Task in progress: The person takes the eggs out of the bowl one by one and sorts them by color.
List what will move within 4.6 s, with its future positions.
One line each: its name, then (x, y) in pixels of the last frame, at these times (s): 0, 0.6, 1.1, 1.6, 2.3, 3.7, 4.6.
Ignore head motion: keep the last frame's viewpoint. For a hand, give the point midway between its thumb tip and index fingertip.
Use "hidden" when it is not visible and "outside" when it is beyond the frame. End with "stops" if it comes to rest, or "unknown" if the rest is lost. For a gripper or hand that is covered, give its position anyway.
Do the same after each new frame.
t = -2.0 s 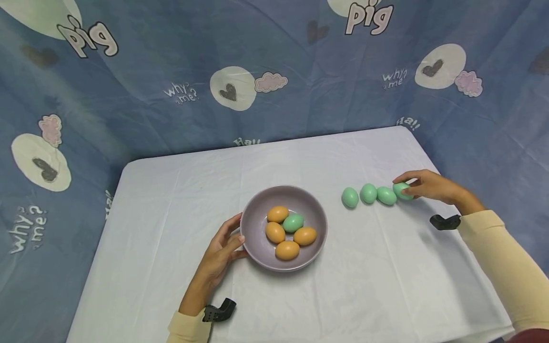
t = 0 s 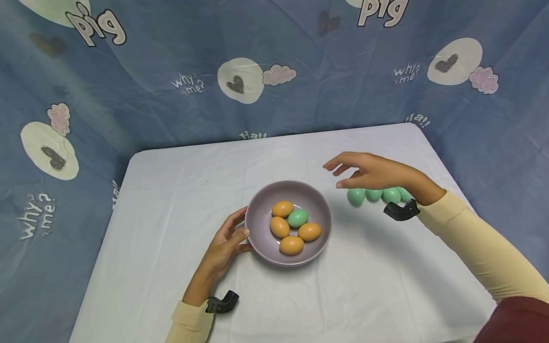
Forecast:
green egg: (298, 218) (298, 218) (296, 219) (296, 220) (298, 218) (350, 195) (422, 180)
right hand: (323, 178) (287, 211) (284, 220) (284, 225) (287, 222) (337, 198) (406, 175)

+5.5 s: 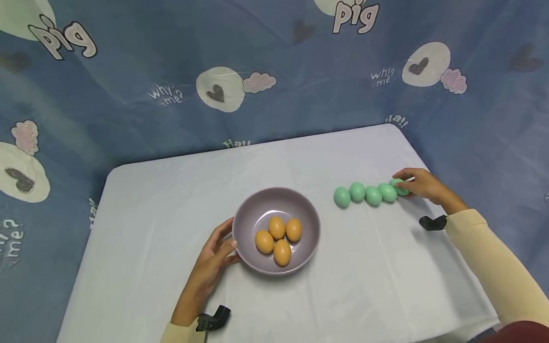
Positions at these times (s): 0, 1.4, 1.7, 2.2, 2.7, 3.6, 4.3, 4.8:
orange egg: (293, 230) (293, 230) (293, 230) (289, 231) (291, 231) (293, 235) (302, 221) (341, 209)
right hand: (383, 181) (310, 185) (286, 212) (280, 226) (279, 232) (282, 242) (290, 224) (330, 213)

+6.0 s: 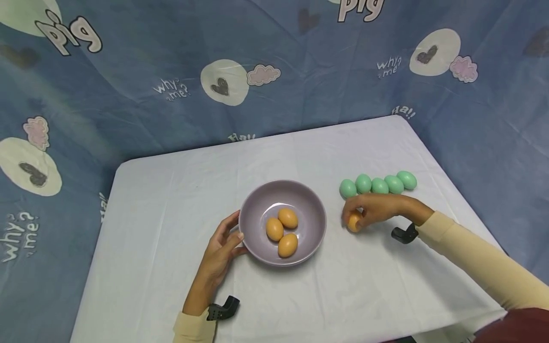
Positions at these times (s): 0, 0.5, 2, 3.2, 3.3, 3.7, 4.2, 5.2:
orange egg: (287, 245) (287, 245) (287, 245) (285, 247) (286, 247) (295, 235) (312, 220) (382, 201)
right hand: (343, 225) (342, 223) (280, 234) (274, 253) (275, 251) (285, 237) (302, 221) (372, 203)

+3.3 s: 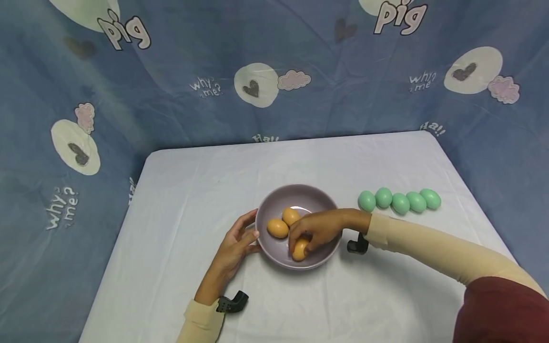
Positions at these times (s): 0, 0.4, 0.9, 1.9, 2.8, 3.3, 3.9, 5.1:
orange egg: (301, 250) (311, 239) (330, 226) (404, 215) (401, 223) stops
right hand: (291, 253) (302, 239) (320, 226) (393, 216) (387, 221) (385, 222) (395, 212) (298, 214)

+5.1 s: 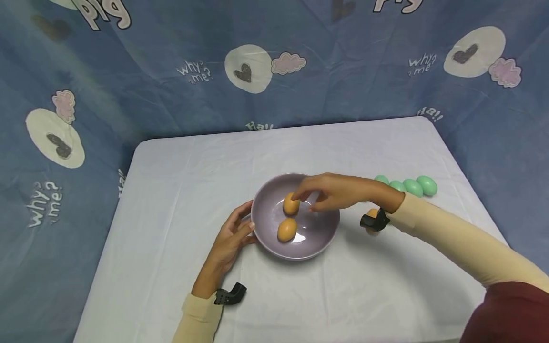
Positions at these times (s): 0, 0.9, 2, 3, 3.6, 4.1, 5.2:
orange egg: (287, 230) (287, 230) (284, 231) (288, 226) (331, 204) (390, 193) (423, 211)
right hand: (293, 206) (274, 222) (271, 237) (277, 229) (317, 207) (374, 196) (406, 206)

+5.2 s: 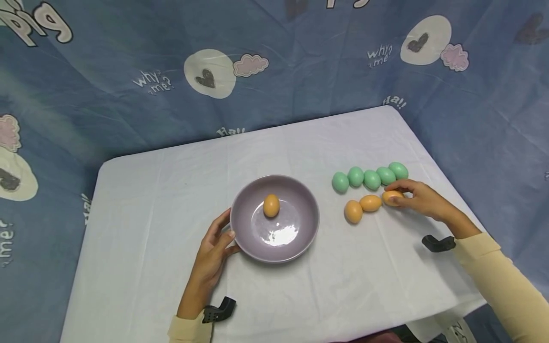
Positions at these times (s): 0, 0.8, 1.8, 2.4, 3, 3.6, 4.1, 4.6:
right hand: (378, 195) (376, 196) (375, 192) (329, 176) (280, 190) (254, 198) (254, 208) (252, 210)

